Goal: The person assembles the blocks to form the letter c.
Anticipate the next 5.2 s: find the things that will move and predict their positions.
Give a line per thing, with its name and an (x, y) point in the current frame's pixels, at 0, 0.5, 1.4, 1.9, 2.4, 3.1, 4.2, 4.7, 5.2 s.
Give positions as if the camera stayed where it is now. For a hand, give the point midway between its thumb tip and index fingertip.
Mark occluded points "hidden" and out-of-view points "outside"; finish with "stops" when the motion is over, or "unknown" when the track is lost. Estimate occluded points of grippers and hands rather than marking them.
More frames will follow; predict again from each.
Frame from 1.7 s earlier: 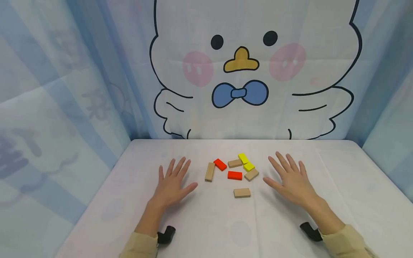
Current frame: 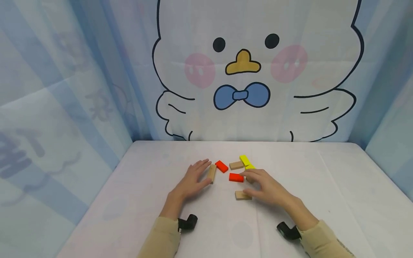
red block: (236, 178) (236, 178) (236, 178) (235, 178) (232, 182) (229, 186) (227, 192) stops
right hand: (243, 183) (238, 181) (237, 179) (236, 179) (233, 181) (230, 186) (230, 192) (228, 192) (225, 193)

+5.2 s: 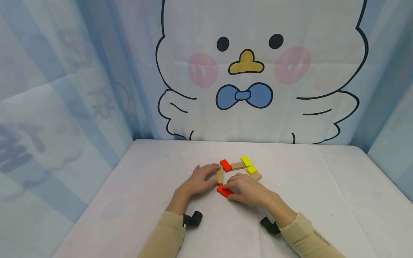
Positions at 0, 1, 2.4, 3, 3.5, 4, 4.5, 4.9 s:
right hand: (226, 194) (227, 190) (246, 196) (244, 199) (242, 199) (240, 200) (240, 201) (241, 195)

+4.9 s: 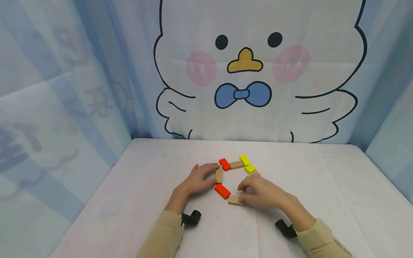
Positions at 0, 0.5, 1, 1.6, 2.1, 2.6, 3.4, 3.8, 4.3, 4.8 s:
plain wooden block: (254, 174) (254, 174) (254, 174) (252, 177) (253, 176) (253, 180) (253, 192) (253, 195) stops
right hand: (240, 194) (246, 184) (249, 179) (251, 177) (250, 178) (251, 182) (251, 194) (250, 196) stops

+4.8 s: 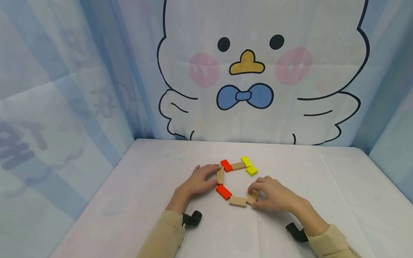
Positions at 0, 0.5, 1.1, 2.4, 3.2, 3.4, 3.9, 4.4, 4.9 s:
right hand: (250, 199) (250, 198) (255, 188) (253, 171) (251, 172) (251, 172) (252, 172) stops

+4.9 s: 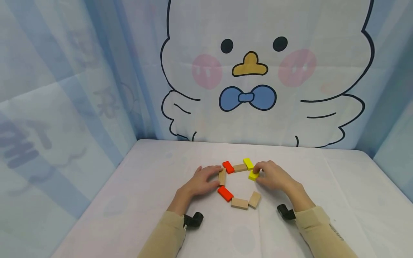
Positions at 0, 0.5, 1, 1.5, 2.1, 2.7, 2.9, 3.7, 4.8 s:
yellow block: (254, 176) (255, 178) (256, 181) (257, 184) stops
right hand: (256, 176) (257, 178) (258, 182) (259, 184) (260, 186) (260, 187) (260, 187) (259, 187) (253, 174)

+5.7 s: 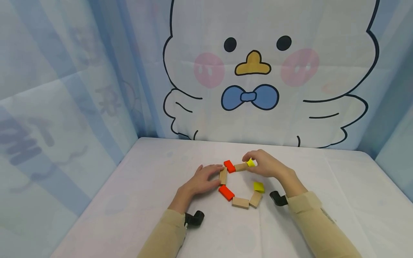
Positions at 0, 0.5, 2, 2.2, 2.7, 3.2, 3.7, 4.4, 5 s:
right hand: (246, 165) (242, 162) (230, 164) (230, 165) (230, 166) (230, 164) (231, 162) stops

